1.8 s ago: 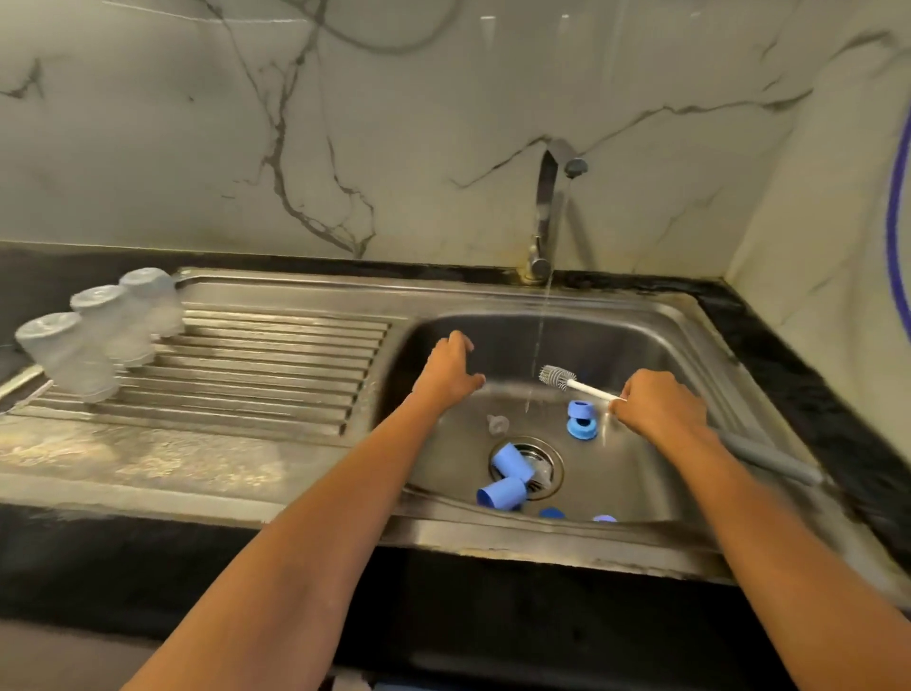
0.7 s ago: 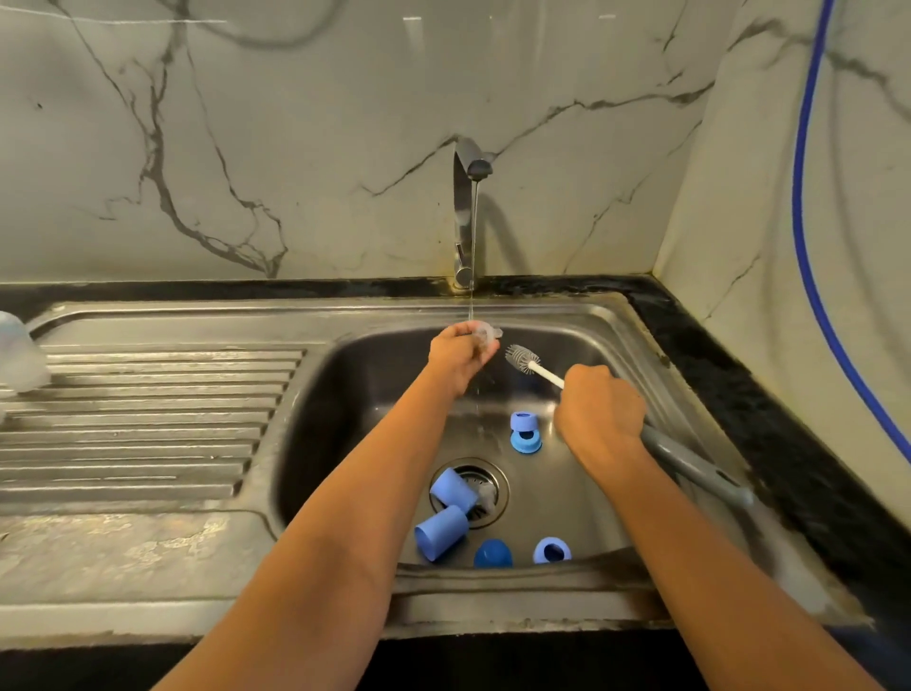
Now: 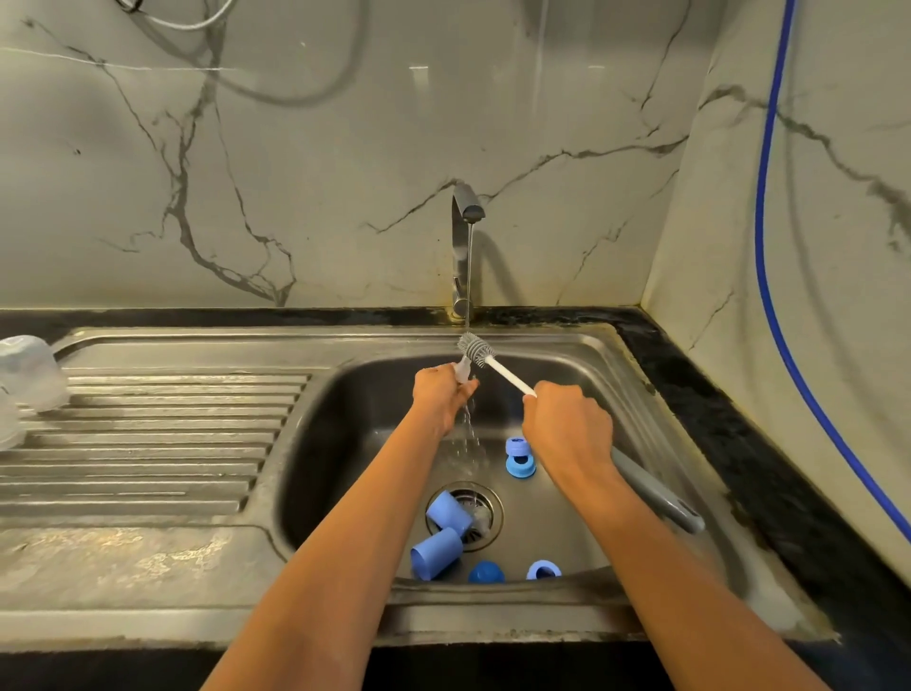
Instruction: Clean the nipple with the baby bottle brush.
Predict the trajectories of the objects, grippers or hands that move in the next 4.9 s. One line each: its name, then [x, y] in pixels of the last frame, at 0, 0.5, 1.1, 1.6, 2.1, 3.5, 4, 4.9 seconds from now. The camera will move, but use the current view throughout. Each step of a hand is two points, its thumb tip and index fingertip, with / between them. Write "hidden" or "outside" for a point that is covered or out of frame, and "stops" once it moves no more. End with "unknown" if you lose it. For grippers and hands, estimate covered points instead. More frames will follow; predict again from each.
grey and white bottle brush: [518, 383] [500, 400] [497, 416] [506, 403] [506, 410] [503, 419] [511, 412] [514, 411]
clear silicone bottle nipple: [463, 370] [432, 386] [431, 400] [438, 390] [451, 390] [446, 387] [451, 382] [454, 387]
left hand: [461, 368]/[467, 369] [422, 384]/[421, 392] [427, 404]/[427, 408] [431, 395]/[433, 398] [451, 389]/[454, 387] [435, 387]/[449, 392] [441, 371]/[458, 388] [446, 380]/[458, 387]
right hand: [534, 389]/[540, 400] [521, 406]/[524, 421] [520, 425]/[524, 430] [531, 416]/[533, 425] [524, 419]/[528, 445] [522, 429]/[528, 454] [531, 423]/[536, 449] [534, 422]/[539, 449]

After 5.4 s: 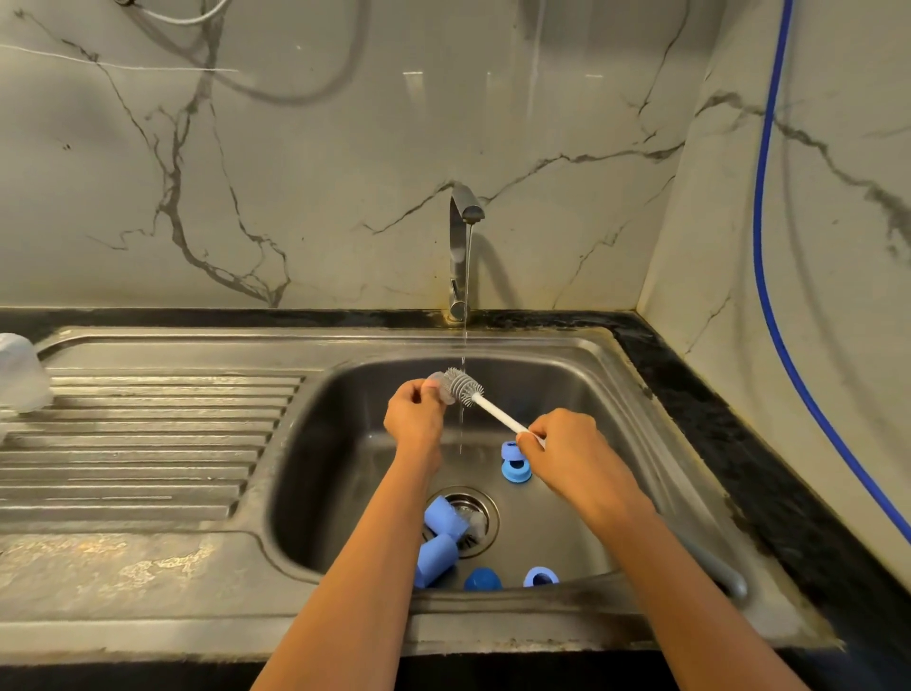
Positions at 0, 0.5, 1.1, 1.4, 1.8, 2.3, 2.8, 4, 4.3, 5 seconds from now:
grey and white bottle brush: [507, 419] [510, 414] [513, 424] [515, 412] [500, 424] [478, 420] [499, 416] [536, 419] [544, 417] [558, 388]
clear silicone bottle nipple: [440, 386] [446, 383] [442, 384] [453, 383] [430, 384] [409, 387] [421, 379] [448, 354] [462, 345] [462, 343]
left hand: [433, 386]/[441, 391] [440, 375]/[449, 382] [443, 387]/[445, 383] [457, 387]/[459, 387] [432, 379]/[433, 381] [419, 389]/[420, 381] [425, 381]/[428, 377] [449, 359]/[453, 357] [469, 344]/[467, 343] [467, 354]/[471, 346]
right hand: [527, 433]/[528, 456] [531, 428]/[531, 452] [535, 434]/[538, 457] [538, 425]/[540, 452] [523, 436]/[526, 461] [495, 426]/[500, 449] [516, 427]/[519, 450] [563, 430]/[560, 429] [575, 430]/[567, 430] [578, 399]/[574, 400]

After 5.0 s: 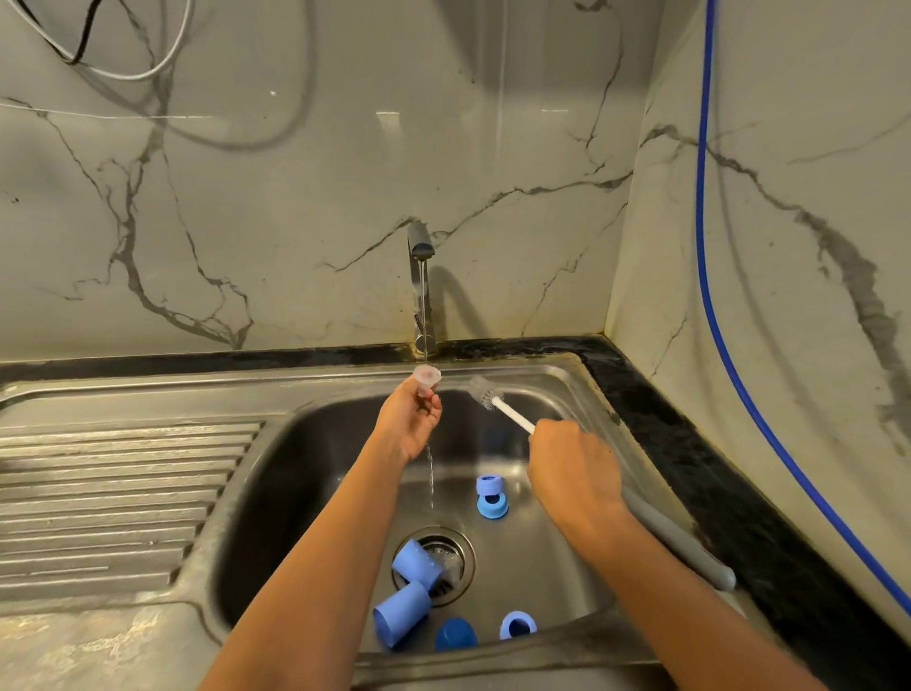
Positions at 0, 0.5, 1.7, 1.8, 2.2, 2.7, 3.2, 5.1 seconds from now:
grey and white bottle brush: [520, 420] [488, 434] [444, 489] [442, 493] [437, 459] [448, 477] [447, 502] [487, 457]
clear silicone bottle nipple: [426, 378] [425, 404] hidden hidden [385, 409] hidden hidden hidden
left hand: [431, 389]/[435, 380] [418, 395]/[439, 398] [401, 432]/[423, 438] [390, 439]/[419, 444] [379, 395]/[399, 390] [396, 418]/[431, 409] [408, 447]/[428, 451] [425, 375]/[430, 379]
right hand: [540, 432]/[538, 432] [517, 443]/[515, 446] [460, 501]/[472, 532] [458, 507]/[470, 534] [444, 472]/[474, 490] [460, 487]/[469, 515] [465, 512]/[478, 540] [510, 498]/[494, 509]

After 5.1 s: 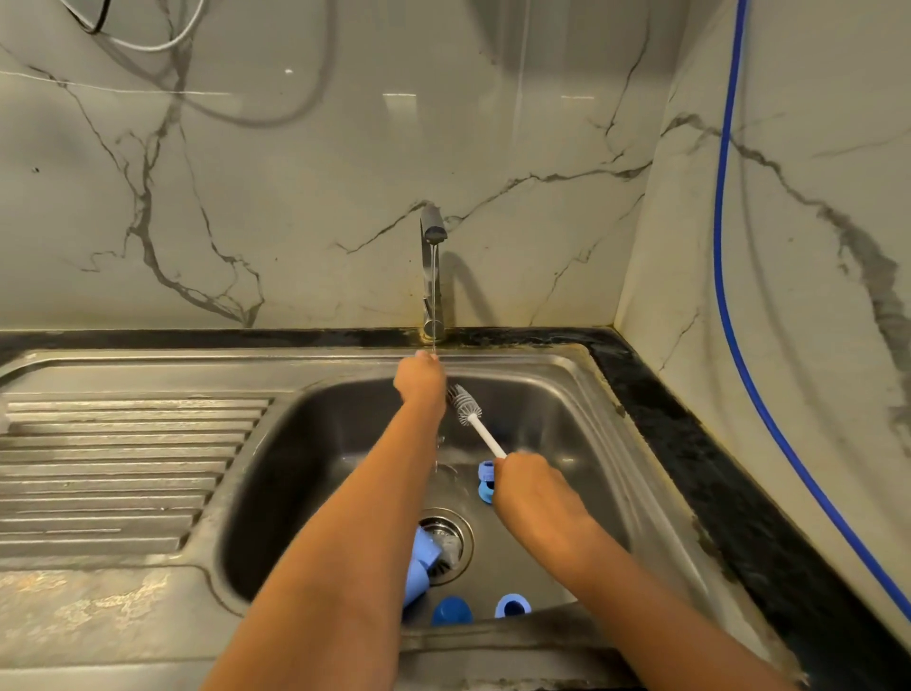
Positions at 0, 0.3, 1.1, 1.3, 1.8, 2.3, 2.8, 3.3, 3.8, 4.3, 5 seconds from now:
grey and white bottle brush: [491, 442] [502, 431] [512, 428] [512, 429] [512, 430] [513, 429] [516, 431] [489, 443] [386, 436] [243, 442] [266, 432]
clear silicone bottle nipple: hidden [440, 355] [434, 358] [430, 351] [435, 349] [439, 357] [436, 349] [390, 318] [241, 368] [73, 405] hidden
left hand: [432, 359]/[437, 363] [445, 349]/[446, 345] [437, 360]/[448, 363] [433, 353]/[445, 359] [433, 352]/[436, 326] [440, 356]/[453, 358] [435, 349]/[442, 352] [387, 310]/[386, 290] [250, 370]/[241, 355] [70, 394]/[64, 387] [98, 402]/[61, 375]
right hand: [512, 483]/[495, 493] [521, 466]/[514, 466] [525, 460]/[522, 454] [522, 457]/[524, 453] [524, 459]/[525, 457] [522, 455]/[523, 454] [529, 459]/[529, 461] [512, 475]/[507, 486] [397, 446]/[411, 485] [256, 455]/[265, 491] [276, 442]/[287, 480]

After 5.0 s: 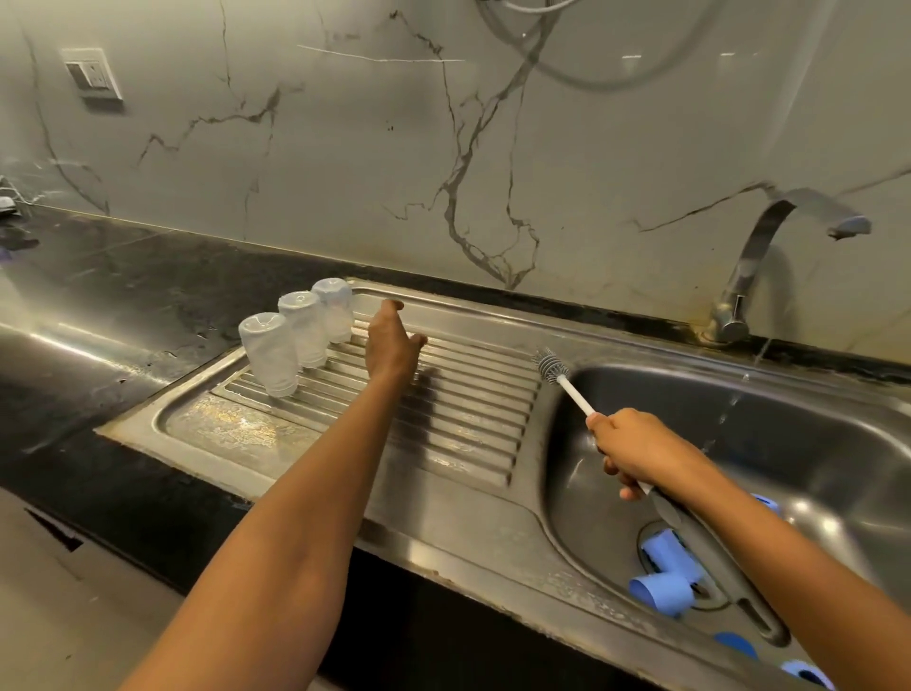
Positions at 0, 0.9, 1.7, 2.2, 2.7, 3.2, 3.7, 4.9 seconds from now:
grey and white bottle brush: [582, 403] [841, 491] [830, 494] [852, 464] [862, 446] [817, 451] [819, 452] [807, 485]
clear silicone bottle nipple: [709, 574] [709, 574] [720, 573] [731, 411] [746, 388] [742, 423] [729, 441] [690, 424]
left hand: [424, 335]/[401, 306] [690, 473]/[688, 453] [716, 582]/[725, 562] [738, 404]/[733, 418] [754, 382]/[750, 393] [736, 419]/[745, 426] [728, 438]/[720, 425] [690, 430]/[687, 420]
right hand: [593, 416]/[595, 454] [865, 512]/[855, 554] [858, 526]/[842, 541] [883, 498]/[857, 507] [889, 467]/[870, 482] [854, 477]/[837, 480] [852, 470]/[844, 504] [843, 504]/[847, 531]

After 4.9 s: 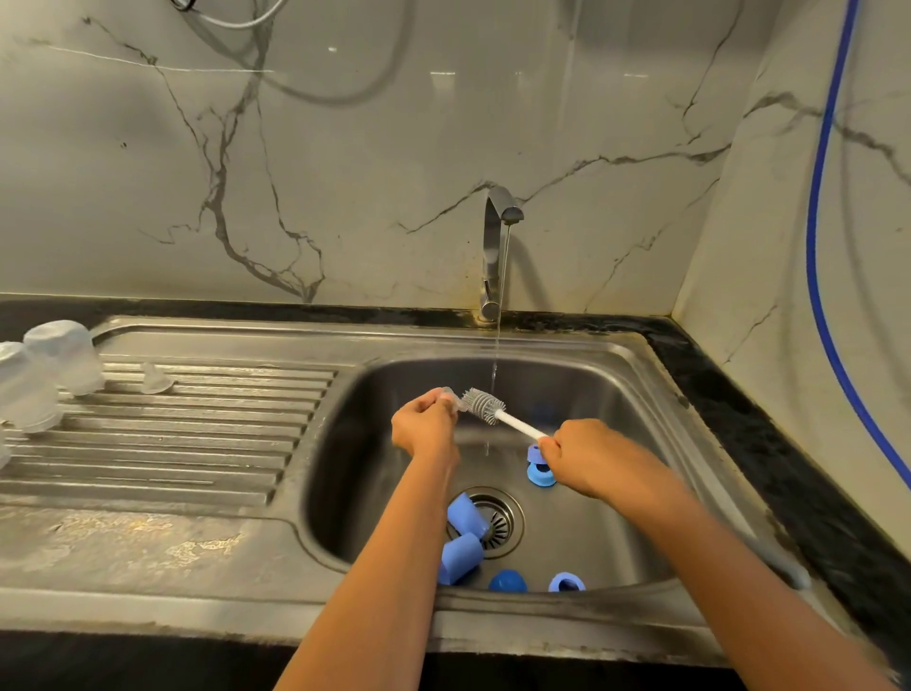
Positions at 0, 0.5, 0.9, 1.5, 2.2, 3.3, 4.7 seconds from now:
grey and white bottle brush: [528, 429] [539, 416] [547, 413] [518, 409] [525, 419] [547, 414] [536, 408]
clear silicone bottle nipple: [451, 399] [458, 394] [463, 389] [469, 384] [487, 396] [506, 384] [495, 391]
left hand: [451, 404]/[448, 396] [451, 394]/[449, 387] [466, 394]/[459, 380] [479, 392]/[481, 385] [473, 390]/[482, 400] [502, 391]/[508, 393] [487, 387]/[488, 382]
right hand: [549, 437]/[559, 457] [564, 421]/[566, 446] [569, 429]/[576, 446] [529, 418]/[538, 458] [538, 429]/[542, 461] [558, 424]/[562, 457] [553, 422]/[552, 446]

